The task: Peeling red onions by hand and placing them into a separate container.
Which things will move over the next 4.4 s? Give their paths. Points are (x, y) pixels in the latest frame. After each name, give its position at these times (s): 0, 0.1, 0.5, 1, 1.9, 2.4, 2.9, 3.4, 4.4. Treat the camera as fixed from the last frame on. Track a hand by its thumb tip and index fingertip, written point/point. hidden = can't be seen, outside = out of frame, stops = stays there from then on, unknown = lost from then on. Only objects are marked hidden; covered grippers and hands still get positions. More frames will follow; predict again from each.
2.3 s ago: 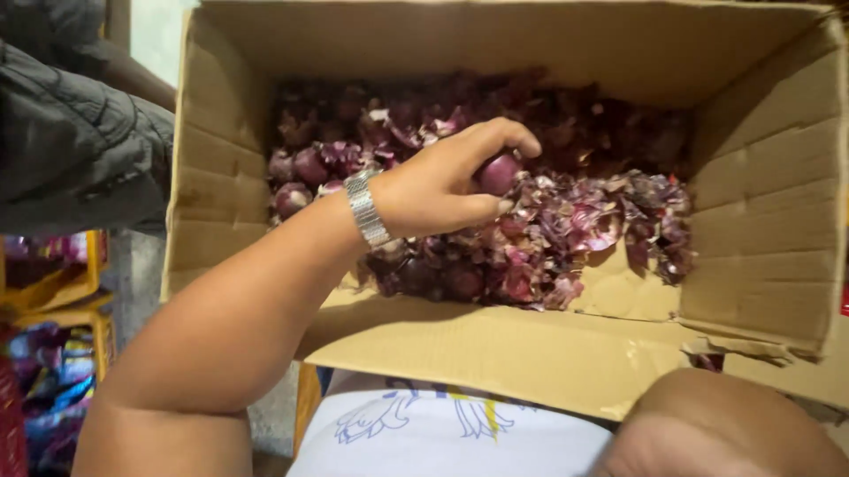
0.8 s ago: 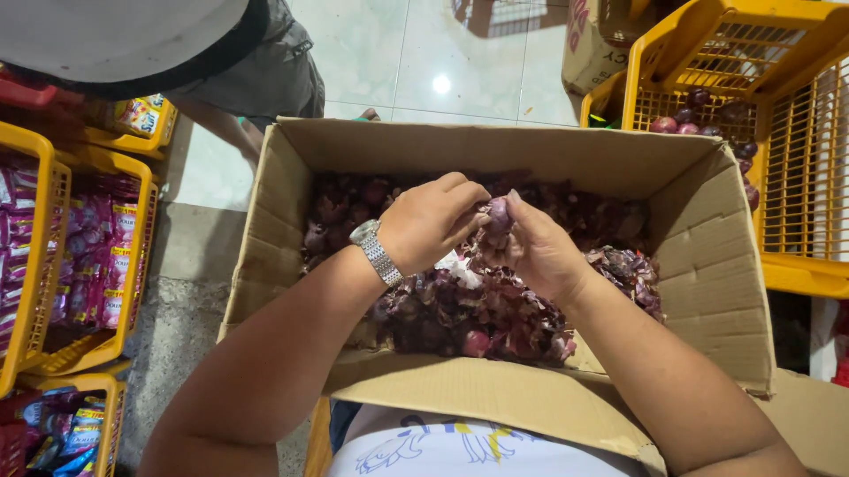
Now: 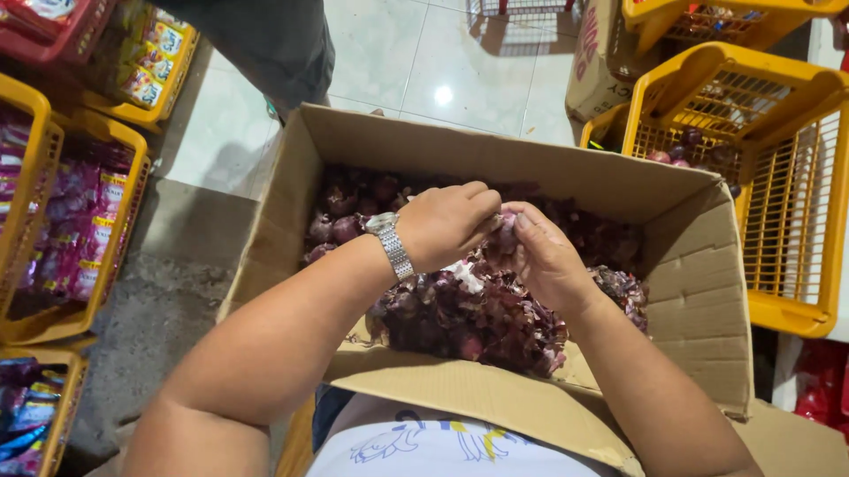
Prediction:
red onion: (505, 229) (504, 231) (502, 229) (509, 225) (526, 227) (541, 221) (527, 210) (515, 221) (561, 209)
left hand: (491, 227)/(484, 214) (489, 226)/(485, 212) (488, 220)/(485, 210) (497, 203)/(498, 208) (512, 218)/(508, 220) (522, 216)/(527, 217) (496, 203)/(501, 192) (493, 243)/(491, 240) (495, 254)/(500, 242)
right hand: (518, 215)/(498, 207) (516, 216)/(499, 207) (497, 237)/(494, 216) (487, 244)/(506, 207) (504, 248)/(515, 202) (528, 243)/(538, 201) (520, 221)/(524, 191) (502, 222)/(494, 206) (583, 183)/(556, 189)

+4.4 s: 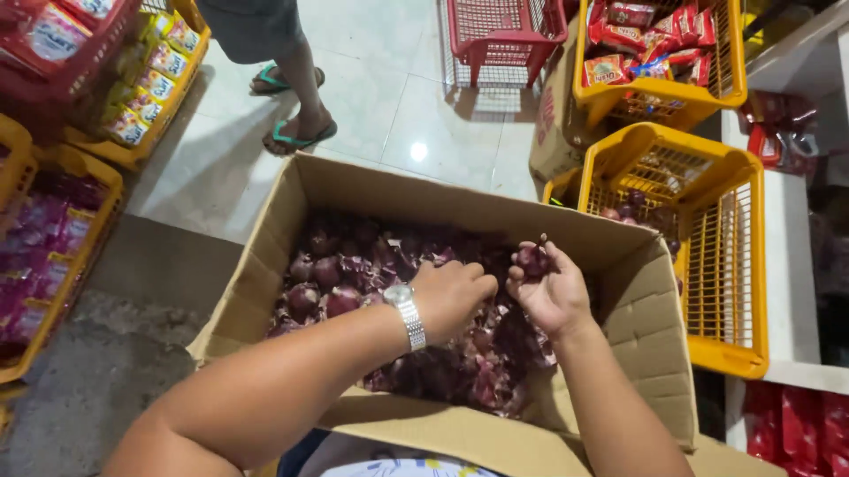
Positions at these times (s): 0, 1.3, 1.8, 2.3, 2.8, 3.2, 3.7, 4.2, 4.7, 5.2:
red onion: (533, 261) (498, 272) (494, 273) (488, 276) (485, 278) (485, 281) (491, 273) (499, 272) (519, 260) (696, 256)
left hand: (474, 300)/(478, 290) (474, 280)/(473, 276) (476, 281)/(472, 276) (468, 280)/(463, 275) (466, 279)/(461, 276) (467, 273)/(469, 261) (464, 274)/(466, 266) (459, 277)/(462, 266) (458, 283)/(466, 268) (452, 288)/(466, 276)
right hand: (552, 238)/(529, 243) (504, 284)/(494, 250) (497, 288)/(496, 256) (477, 298)/(492, 257) (474, 303)/(489, 261) (474, 301)/(489, 266) (484, 278)/(492, 254) (518, 251)/(497, 250) (526, 255)/(519, 240) (766, 263)/(705, 243)

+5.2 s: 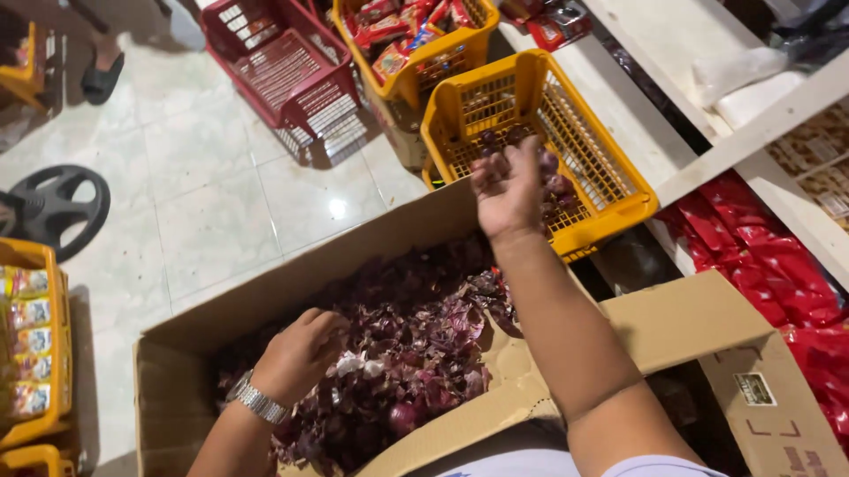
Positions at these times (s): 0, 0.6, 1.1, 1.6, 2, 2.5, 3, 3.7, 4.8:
red onion with greyish skin: hidden hidden hidden (386, 292) (352, 314) (354, 328) (343, 322) (328, 315) (319, 320)
left hand: (338, 348)/(345, 328) (328, 342)/(330, 325) (328, 343)/(330, 325) (323, 343)/(324, 328) (324, 341)/(323, 319) (337, 357)/(338, 315) (334, 339)/(337, 303) (320, 333)/(320, 293) (326, 332)/(323, 297)
right hand: (530, 142)/(500, 151) (425, 254)/(428, 246) (412, 278)/(415, 271) (386, 309)/(380, 285) (358, 301)/(346, 313) (370, 300)/(372, 325) (341, 292)/(334, 296) (337, 341)/(319, 296) (335, 322)/(326, 310)

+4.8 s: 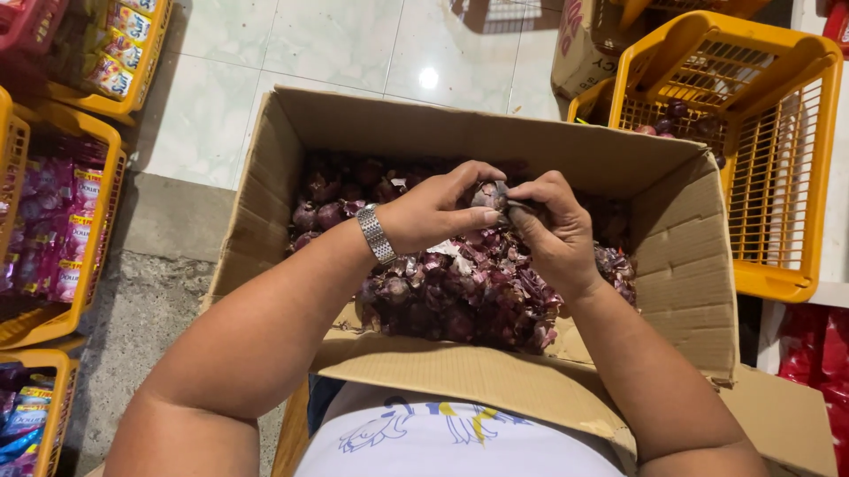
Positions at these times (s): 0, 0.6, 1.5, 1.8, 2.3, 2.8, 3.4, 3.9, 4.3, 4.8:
red onion with greyish skin: (490, 199) (479, 191) (486, 204) (488, 216) (485, 219) (487, 220) (493, 213) stops
left hand: (491, 214)/(500, 179) (488, 208)/(487, 173) (494, 225)/(499, 189) (491, 235)/(498, 201) (487, 232)/(496, 205) (485, 232)/(494, 210) (475, 237)/(510, 192) (480, 238)/(509, 191) (487, 240)/(506, 178) (478, 228)/(504, 177)
right hand: (506, 211)/(507, 194) (562, 185)/(568, 164) (498, 219)/(493, 201) (506, 211)/(502, 208) (505, 204)/(500, 210) (517, 199)/(513, 204) (573, 194)/(584, 180) (502, 216)/(507, 193) (519, 192)/(518, 195) (526, 193)/(532, 174)

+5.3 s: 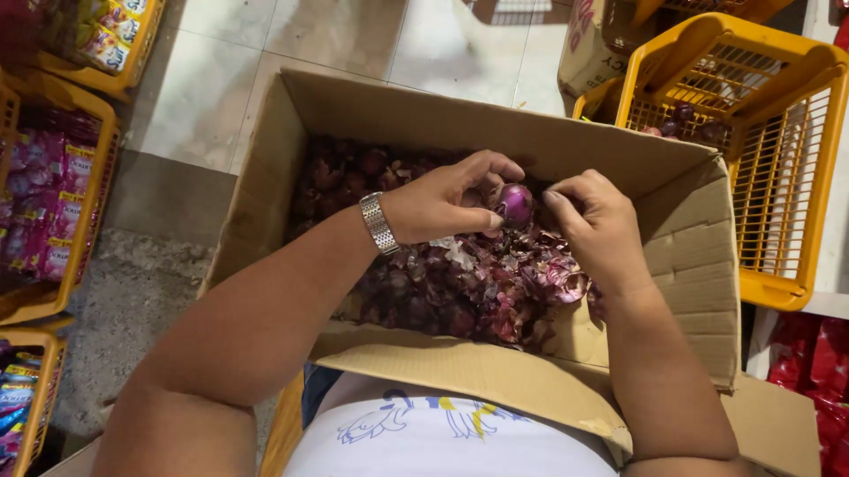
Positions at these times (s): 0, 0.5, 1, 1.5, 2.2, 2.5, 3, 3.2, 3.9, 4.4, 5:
left hand: (491, 214)/(517, 172) (494, 217)/(518, 181) (491, 218)/(512, 178) (489, 221)/(511, 181) (488, 221)/(509, 183) (487, 225)/(509, 186) (491, 217)/(510, 173) (496, 220)/(509, 174) (500, 200)/(506, 194) (487, 184)/(484, 180) (504, 211)/(506, 180)
right hand: (548, 201)/(544, 194) (521, 203)/(524, 190) (525, 203)/(527, 187) (524, 211)/(526, 196) (524, 213)/(524, 205) (526, 215)/(526, 208) (533, 196)/(538, 191) (526, 195)/(509, 179) (511, 214)/(510, 200) (544, 197)/(527, 183) (526, 208)/(511, 182)

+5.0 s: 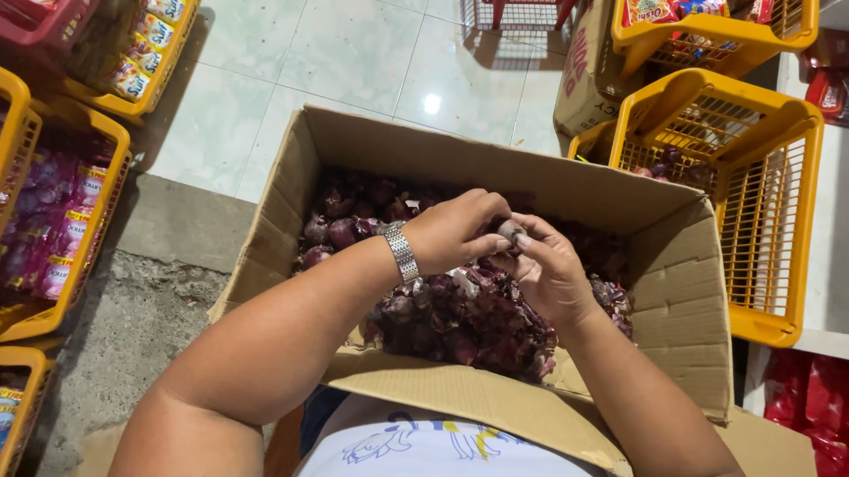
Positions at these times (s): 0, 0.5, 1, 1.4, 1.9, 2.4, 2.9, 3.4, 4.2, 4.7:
left hand: (503, 242)/(505, 214) (500, 226)/(502, 220) (493, 216)/(498, 207) (502, 234)/(505, 213) (498, 226)/(504, 222) (495, 217)/(500, 209) (492, 209)/(499, 203) (473, 201)/(477, 195) (500, 218)/(506, 202) (510, 243)/(512, 222)
right hand: (523, 240)/(510, 216) (509, 242)/(501, 225) (541, 223)/(523, 213) (517, 247)/(517, 216) (507, 252)/(513, 221) (524, 243)/(515, 200) (496, 263)/(513, 234) (537, 221)/(508, 211) (546, 229)/(527, 207) (530, 233)/(511, 215)

